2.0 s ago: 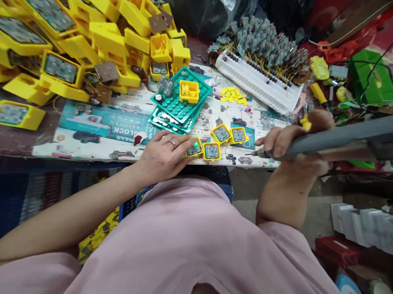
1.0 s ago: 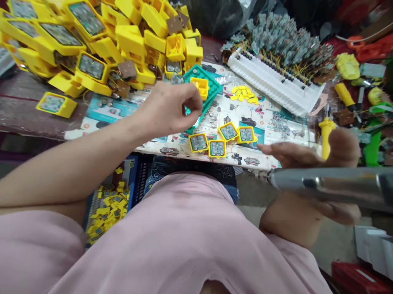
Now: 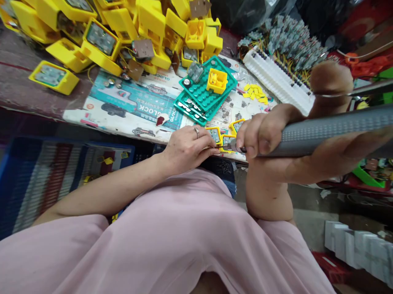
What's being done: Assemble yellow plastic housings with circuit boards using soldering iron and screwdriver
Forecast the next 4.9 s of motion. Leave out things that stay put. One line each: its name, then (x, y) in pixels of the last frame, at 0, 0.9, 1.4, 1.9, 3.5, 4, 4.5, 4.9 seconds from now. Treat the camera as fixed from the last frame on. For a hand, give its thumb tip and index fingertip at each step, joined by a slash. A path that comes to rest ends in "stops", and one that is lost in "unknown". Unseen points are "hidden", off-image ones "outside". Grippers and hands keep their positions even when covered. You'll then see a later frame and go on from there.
gray electric screwdriver: (322, 136) (318, 131) (309, 96) (307, 94) hidden (302, 91) (297, 77) (360, 81)
yellow housing with gray switches: (214, 136) (214, 136) (213, 137) (213, 137) (215, 135) (213, 136) (213, 137) (225, 139)
left hand: (221, 153)/(212, 148) (221, 148)/(209, 149) (211, 143)/(214, 137) (208, 142)/(212, 137) (216, 136)/(210, 138) (208, 142)/(213, 137) (207, 142)/(214, 136) (222, 144)/(224, 140)

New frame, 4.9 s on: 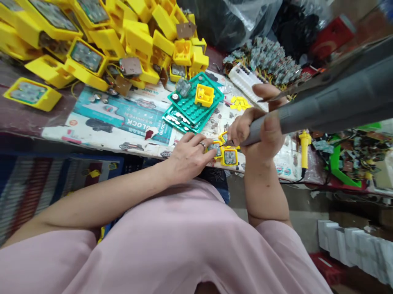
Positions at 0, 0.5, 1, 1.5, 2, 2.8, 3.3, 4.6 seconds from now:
gray electric screwdriver: (316, 110) (343, 135) (310, 148) stops
yellow plastic housing: (204, 96) (210, 92) (196, 47) (158, 98) (156, 129) (162, 144) (177, 144) (198, 157)
wired circuit board with gray switches: (184, 88) (183, 88) (183, 89) (167, 132) (163, 163) (181, 166) (189, 165) hidden
yellow housing with gray switches: (215, 150) (230, 138) stops
left hand: (212, 156)/(214, 151) (213, 111)/(224, 94) (184, 33)/(206, 41) (154, 91)/(176, 99) (157, 126)/(173, 121) (155, 151)/(155, 134) (168, 150)/(171, 137) (193, 162)/(203, 136)
right hand: (265, 114)/(256, 89) (336, 124)/(357, 110) (255, 172)/(257, 163) (193, 157)/(187, 146) (181, 172)/(178, 147) (196, 168)/(185, 161) (204, 176)/(191, 168) (206, 152)/(204, 155)

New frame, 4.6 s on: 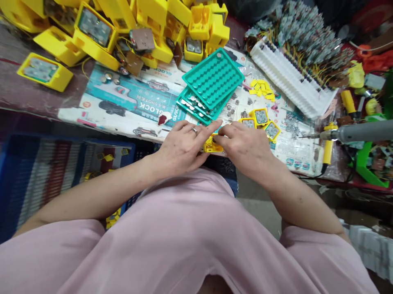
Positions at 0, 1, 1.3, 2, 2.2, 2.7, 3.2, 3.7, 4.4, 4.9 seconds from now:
left hand: (207, 150)/(220, 122) (200, 160)/(200, 135) (213, 153)/(216, 126) (194, 158)/(193, 146) (197, 152)/(194, 149) (204, 135)/(212, 122) (216, 146)/(220, 138) (210, 147)/(222, 139) (209, 148)/(216, 145) (209, 148)/(214, 142)
right hand: (221, 140)/(218, 143) (220, 142)/(219, 144) (221, 143)/(221, 140) (215, 149)/(217, 133) (214, 149)/(211, 129) (228, 145)/(233, 128) (238, 145)/(237, 131) (235, 134)/(233, 135) (224, 142)/(216, 141) (223, 152)/(215, 139)

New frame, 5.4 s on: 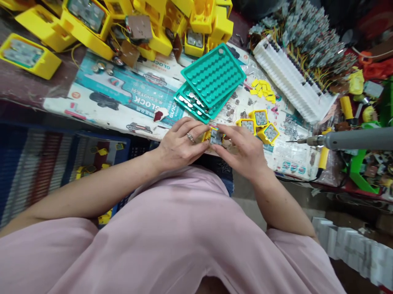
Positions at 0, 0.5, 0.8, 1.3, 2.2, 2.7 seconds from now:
left hand: (208, 147)/(209, 143) (202, 146)/(209, 142) (201, 146)/(206, 142) (196, 143)/(199, 146) (203, 148)/(209, 142) (203, 147)/(210, 142)
right hand: (215, 146)/(213, 130) (215, 145)/(213, 138) (213, 146)/(213, 138) (217, 148)/(211, 140) stops

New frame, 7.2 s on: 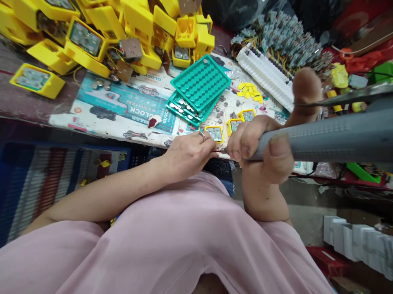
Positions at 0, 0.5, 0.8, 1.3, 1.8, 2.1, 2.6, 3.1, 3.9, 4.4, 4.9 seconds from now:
gray electric screwdriver: (322, 140) (316, 110) (313, 98) (305, 100) (312, 96) (297, 99) (288, 89) (378, 116) (369, 132) (365, 141) (365, 141)
yellow plastic housing: (214, 134) (215, 136) (215, 136) (216, 135) (215, 135) (214, 136) (214, 136) (215, 137) (212, 130) (216, 149) (208, 145)
wired circuit board with gray switches: (214, 134) (216, 135) (216, 135) (217, 135) (215, 135) (214, 135) (214, 135) (215, 136) (216, 142) (217, 148) (208, 144)
left hand: (216, 150)/(210, 151) (212, 143)/(215, 137) (210, 142)/(216, 138) (212, 140)/(216, 141) (209, 144)/(217, 137) (207, 144)/(218, 139) (210, 140)/(220, 141) (214, 143)/(217, 141) (206, 119)/(220, 124) (213, 156)/(230, 135) (203, 158)/(210, 135)

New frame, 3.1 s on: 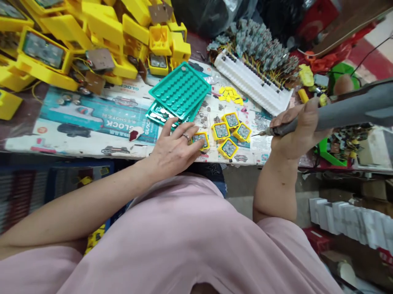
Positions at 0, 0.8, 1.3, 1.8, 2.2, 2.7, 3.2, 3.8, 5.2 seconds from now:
gray electric screwdriver: (335, 114) (331, 127) (326, 138) stops
yellow plastic housing: (200, 142) (196, 138) (201, 159) (192, 156) (188, 160) (183, 152) (177, 142) (170, 145) (117, 139)
wired circuit board with gray switches: (200, 141) (201, 149) (202, 157) (192, 154) (188, 156) hidden hidden hidden (116, 137)
yellow housing with gray switches: (228, 148) (228, 148) (228, 148) (228, 148) (228, 148) (228, 148) (228, 148) (228, 148) (197, 153)
left hand: (201, 148)/(204, 146) (189, 127)/(204, 129) (200, 163)/(212, 144) (190, 166)/(194, 144) (187, 171)/(193, 160) (177, 143)/(193, 144) (165, 129)/(187, 140) (161, 144)/(180, 142) (191, 158)/(198, 148)
right hand: (315, 95)/(295, 117) (316, 137)/(369, 122) (198, 172)/(208, 134) (196, 168)/(201, 150) (197, 167)/(194, 160) (195, 154)/(192, 139) (187, 153)/(186, 134) (186, 161)/(186, 138) (198, 169)/(201, 160)

